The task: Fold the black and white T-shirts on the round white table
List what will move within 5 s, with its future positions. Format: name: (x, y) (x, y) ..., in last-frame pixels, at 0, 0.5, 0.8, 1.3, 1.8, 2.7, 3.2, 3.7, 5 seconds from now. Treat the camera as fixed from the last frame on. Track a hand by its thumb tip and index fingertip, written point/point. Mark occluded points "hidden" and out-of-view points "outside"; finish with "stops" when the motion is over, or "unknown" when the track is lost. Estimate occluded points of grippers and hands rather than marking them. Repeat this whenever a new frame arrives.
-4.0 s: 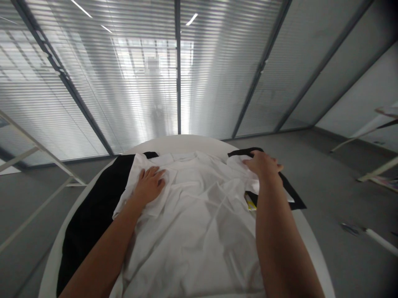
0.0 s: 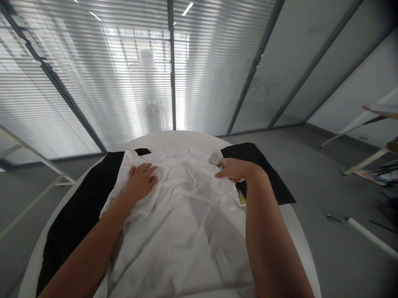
white T-shirt: (183, 219) (189, 215) (190, 214) (194, 210) (193, 210) (182, 217) (184, 215) (185, 210) (181, 212)
left hand: (154, 176)/(157, 169) (200, 149)/(199, 154) (219, 154)/(213, 155) (221, 130)/(217, 138) (212, 140)/(213, 137) (187, 181)/(192, 174) (185, 172)/(189, 167) (198, 153)/(199, 151) (183, 152)/(185, 140)
right hand: (217, 175)/(217, 169) (231, 184)/(228, 179) (234, 181)/(229, 174) (241, 180)/(237, 173) (239, 173)/(244, 178) (227, 176)/(217, 167) (217, 178)/(206, 170) (214, 180)/(206, 180) (200, 187)/(196, 185)

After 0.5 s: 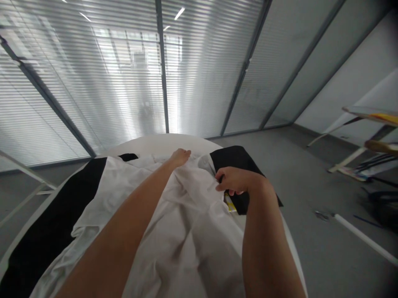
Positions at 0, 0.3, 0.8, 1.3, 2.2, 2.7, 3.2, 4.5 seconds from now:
white T-shirt: (177, 223) (179, 220) (183, 216) (182, 217) (170, 226) (171, 224) (173, 218) (164, 220)
left hand: (189, 153)/(188, 158) (208, 157)/(202, 159) (209, 133)/(205, 141) (200, 143)/(202, 140) (174, 187)/(179, 179) (172, 178)/(177, 173) (186, 157)/(187, 155) (170, 157)/(172, 144)
right hand: (218, 190)/(216, 184) (220, 187)/(216, 179) (227, 186)/(224, 178) (226, 178)/(231, 183) (214, 181)/(205, 172) (203, 185)/(193, 176) (200, 187)/(192, 187) (184, 195)/(181, 193)

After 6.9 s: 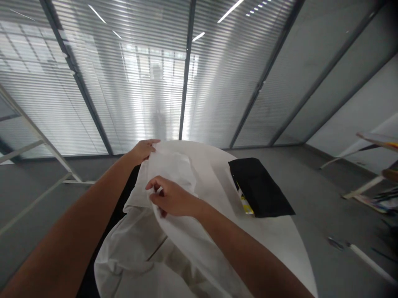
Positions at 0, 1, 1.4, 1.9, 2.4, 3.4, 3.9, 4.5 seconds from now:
white T-shirt: (163, 225) (164, 219) (168, 217) (171, 216) (184, 212) (188, 214) (191, 211) (195, 207)
left hand: (159, 152)/(161, 142) (148, 166)/(145, 170) (160, 162)/(160, 158) (157, 156)/(156, 151) (176, 155)/(171, 152) (175, 174)/(170, 169) (176, 181)/(172, 179) (175, 175)/(170, 166)
right hand: (153, 197)/(147, 190) (191, 188)/(185, 180) (201, 187)/(192, 178) (201, 180)/(195, 175) unknown

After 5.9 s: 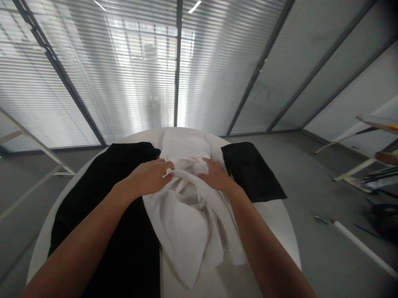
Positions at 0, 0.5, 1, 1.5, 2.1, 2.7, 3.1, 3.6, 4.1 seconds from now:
white T-shirt: (190, 192) (184, 196) (183, 196) (179, 201) (179, 205) (181, 204) (181, 207) (181, 209) (178, 214)
left hand: (172, 175)/(172, 171) (180, 243)/(167, 231) (180, 240)/(175, 239) (137, 235)/(126, 234) (155, 201)/(155, 202) (150, 198)/(154, 197) (145, 191)/(149, 190) (151, 200)/(154, 200) (152, 201)/(154, 202)
right hand: (200, 173)/(203, 159) (198, 209)/(194, 209) (203, 204)/(198, 202) (200, 222)/(200, 206) (221, 218)/(212, 217) (221, 201)/(214, 200) (207, 223)/(197, 215) (215, 234)/(208, 237) (228, 219)/(224, 213)

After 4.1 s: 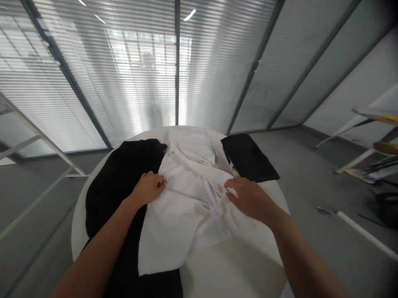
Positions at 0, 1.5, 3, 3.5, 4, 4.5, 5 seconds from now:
white T-shirt: (188, 192) (188, 195) (187, 194) (185, 196) (187, 198) (187, 200) (188, 204)
left hand: (165, 183)/(166, 185) (179, 193)/(184, 175) (157, 180)/(163, 182) (156, 182)/(155, 191) (161, 178)/(161, 175) (164, 180)/(162, 175) (164, 181)/(162, 174)
right hand: (230, 192)/(226, 189) (203, 192)/(205, 196) (173, 233)/(175, 234) (155, 265)/(156, 263) (217, 181)/(218, 183) (210, 210)/(210, 177) (227, 226)/(208, 202)

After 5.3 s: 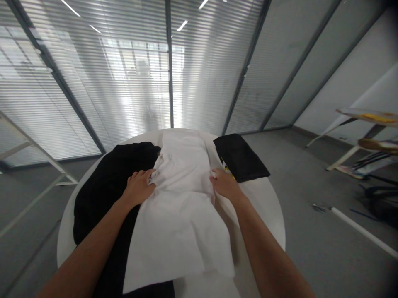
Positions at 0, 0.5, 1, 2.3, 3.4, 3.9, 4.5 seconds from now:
white T-shirt: (180, 204) (181, 204) (180, 209) (181, 200) (182, 194) (184, 186) (182, 190)
left hand: (152, 183)/(155, 171) (152, 187)/(163, 181) (157, 194)/(168, 192) unknown
right hand: (211, 176)/(212, 171) (211, 187)/(204, 178) (210, 176)/(211, 170) (199, 153)/(198, 147) (206, 140)/(197, 144) (207, 140)/(207, 132) (202, 144)/(204, 139)

